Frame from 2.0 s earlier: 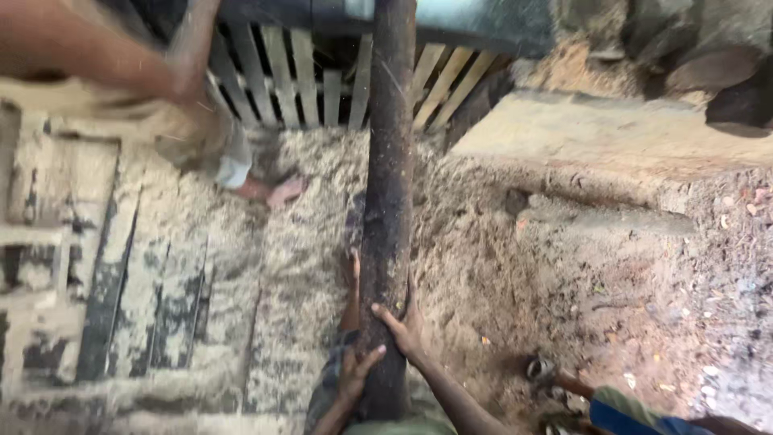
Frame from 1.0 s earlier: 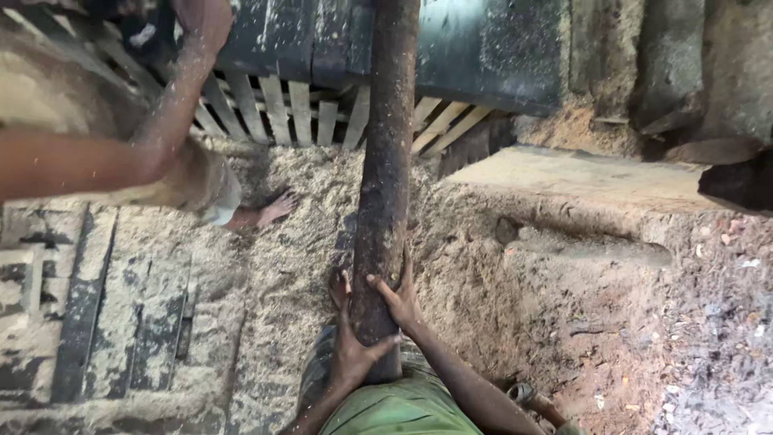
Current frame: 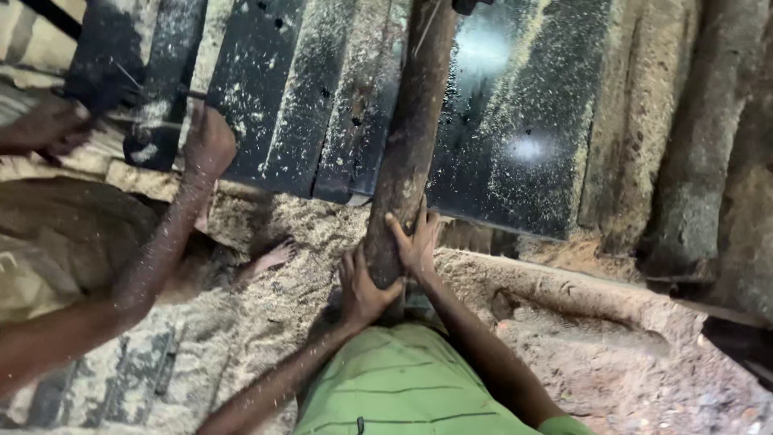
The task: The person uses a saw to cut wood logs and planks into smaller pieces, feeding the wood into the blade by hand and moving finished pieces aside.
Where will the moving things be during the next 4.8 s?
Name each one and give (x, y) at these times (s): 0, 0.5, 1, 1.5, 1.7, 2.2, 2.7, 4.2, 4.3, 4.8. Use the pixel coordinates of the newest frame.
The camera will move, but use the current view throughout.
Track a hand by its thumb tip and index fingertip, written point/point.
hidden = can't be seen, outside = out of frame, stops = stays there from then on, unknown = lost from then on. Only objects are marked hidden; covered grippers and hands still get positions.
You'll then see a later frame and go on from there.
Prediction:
slim dark brown log: (408, 139) (411, 105) (408, 84) (426, 57) (439, 42) (498, 39) (468, 244) (376, 308) (376, 293) (401, 217)
left hand: (404, 285)/(360, 244) (415, 209)/(368, 172) (425, 131)/(380, 104) (388, 207)/(378, 202) (361, 266)/(354, 264) (332, 345)/(328, 337) (354, 393)/(352, 373) outside/(327, 422) (320, 423)/(328, 405) (350, 340)/(331, 310)
right hand: (387, 221)/(427, 198) (400, 149)/(435, 132) (428, 140)/(432, 130) (451, 62)/(446, 58) (463, 34)/(460, 35) (526, 135)/(532, 131) (477, 288)/(488, 265) (341, 396)/(374, 362) (342, 373)/(379, 338) (361, 269)/(401, 249)

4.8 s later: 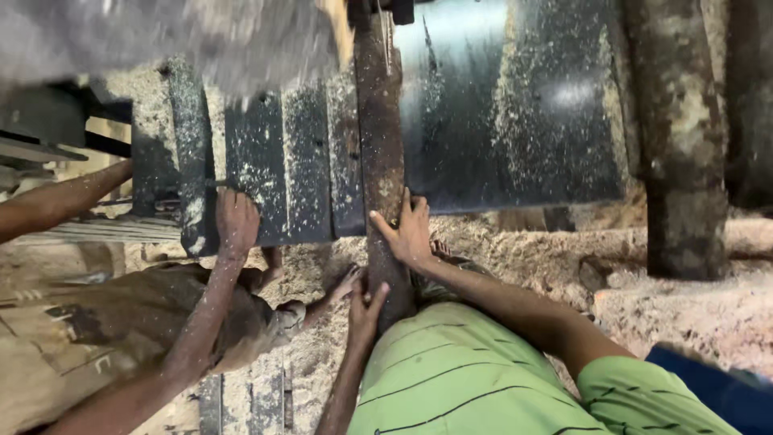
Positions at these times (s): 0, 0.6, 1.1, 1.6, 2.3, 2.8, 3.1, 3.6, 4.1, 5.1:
slim dark brown log: (383, 151) (375, 97) (367, 5) outside (436, 178) (426, 281) (416, 289) (402, 276) (378, 213) (353, 94)
left hand: (388, 284)/(367, 265) (363, 193)/(362, 157) (344, 68)/(333, 49) (345, 281)/(335, 267) (376, 338)/(369, 325) (433, 388)/(414, 367) (435, 432)/(407, 425) (410, 405)/(402, 398) (391, 337)/(395, 336) (363, 182)/(361, 143)
right hand: (373, 216)/(409, 187) (380, 96)/(396, 83) (503, 126)/(505, 117) (504, 81)/(510, 64) (458, 261)/(491, 211) (428, 316)/(444, 293) (427, 344)/(428, 328) (405, 330)/(420, 305) (382, 262)/(404, 238) (359, 114)/(383, 98)

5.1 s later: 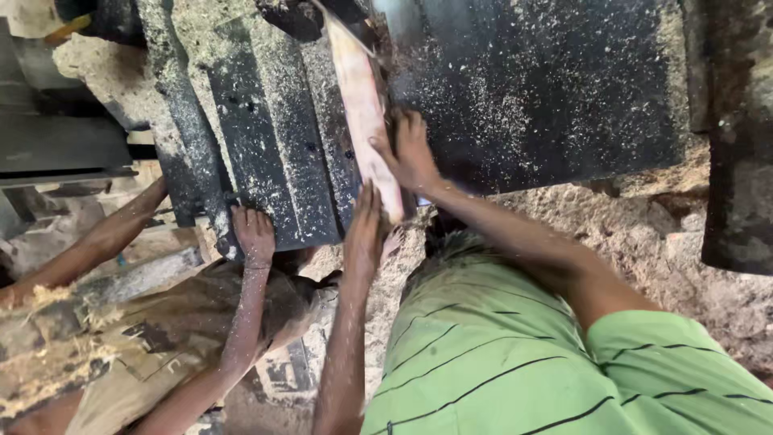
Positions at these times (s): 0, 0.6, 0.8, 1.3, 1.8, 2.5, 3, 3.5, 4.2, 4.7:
slim dark brown log: (365, 121) (368, 8) outside outside outside outside outside outside hidden hidden
brown log with pale bark patches: (742, 133) (742, 133) (742, 133) (742, 133) (742, 133) outside (527, 17) (548, 10) (460, 215) (455, 253)
left hand: (386, 220)/(377, 185) (337, 100)/(328, 82) (348, 184)/(340, 170) (411, 306)/(407, 298) (399, 286)/(399, 283) (399, 298)/(390, 293) (528, 218)/(508, 190) (546, 182)/(543, 165) (470, 404)/(450, 361) outside/(481, 407)
right hand: (374, 142)/(402, 113) (470, 146)/(474, 116) (476, 133)/(484, 101) (484, 112)/(494, 76) (482, 128)/(486, 87) (640, 87)/(752, 29) (504, 146)/(576, 85) (524, 167)/(578, 122) (441, 391)/(477, 340) outside/(485, 393)

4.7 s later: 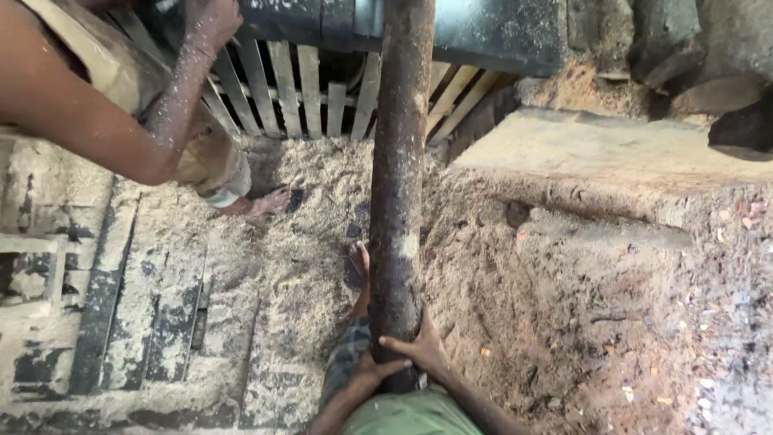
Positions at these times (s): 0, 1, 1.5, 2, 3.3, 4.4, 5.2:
brown log with pale bark patches: (400, 181) (408, 137) (415, 53) outside outside outside (457, 139)
left hand: (404, 368)/(398, 346) (415, 320)/(405, 300) (422, 248)/(410, 236) (423, 165)/(406, 165) outside (354, 185)/(346, 186) (454, 257)/(433, 244)
right hand: (383, 344)/(419, 303) (394, 297)/(428, 259) (400, 215)/(435, 188) (402, 120)/(424, 100) outside (567, 19)/(602, 15) (455, 206)/(457, 202)

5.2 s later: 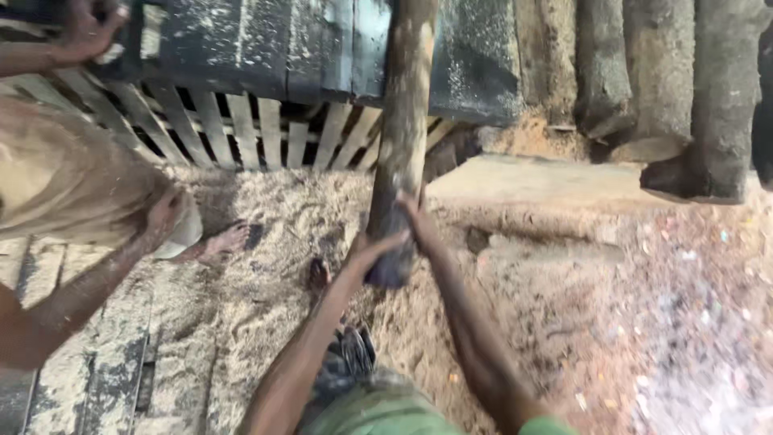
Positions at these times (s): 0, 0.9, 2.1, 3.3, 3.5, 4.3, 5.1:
brown log with pale bark patches: (403, 133) (377, 144) (373, 51) (363, 44) (361, 63) outside (406, 34)
left hand: (402, 247)/(383, 237) (380, 305)/(355, 279) (394, 178)/(348, 150) (388, 10)/outside outside (294, 216)/(295, 224) (318, 172)/(310, 171)
right hand: (403, 198)/(406, 196) (375, 259)/(401, 234) (376, 123)/(397, 112) outside outside outside (393, 67)/(439, 41)

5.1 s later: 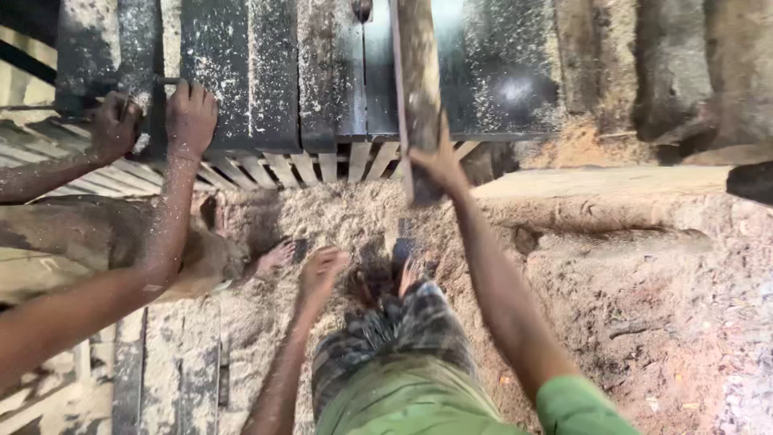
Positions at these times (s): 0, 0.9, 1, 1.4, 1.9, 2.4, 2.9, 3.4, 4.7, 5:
brown log with pale bark patches: (419, 91) (369, 275) (362, 267) (345, 223) (333, 105) (350, 66) (352, 53) outside (437, 138) (441, 217)
left hand: (342, 256)/(336, 250) outside/(373, 416) (372, 432)/(368, 411) (347, 395)/(344, 370) (334, 259)/(332, 251) (338, 185)/(326, 179) (326, 75)/(320, 83) outside (399, 245)/(389, 235) (436, 327)/(418, 320)
right hand: (401, 151)/(449, 107) (367, 320)/(398, 283) (360, 315)/(391, 276) (337, 272)/(369, 234) (322, 196)/(370, 168) (333, 116)/(379, 99) (398, 62)/(411, 55) (477, 89)/(492, 66) (452, 237)/(470, 203) (449, 295)/(454, 282)

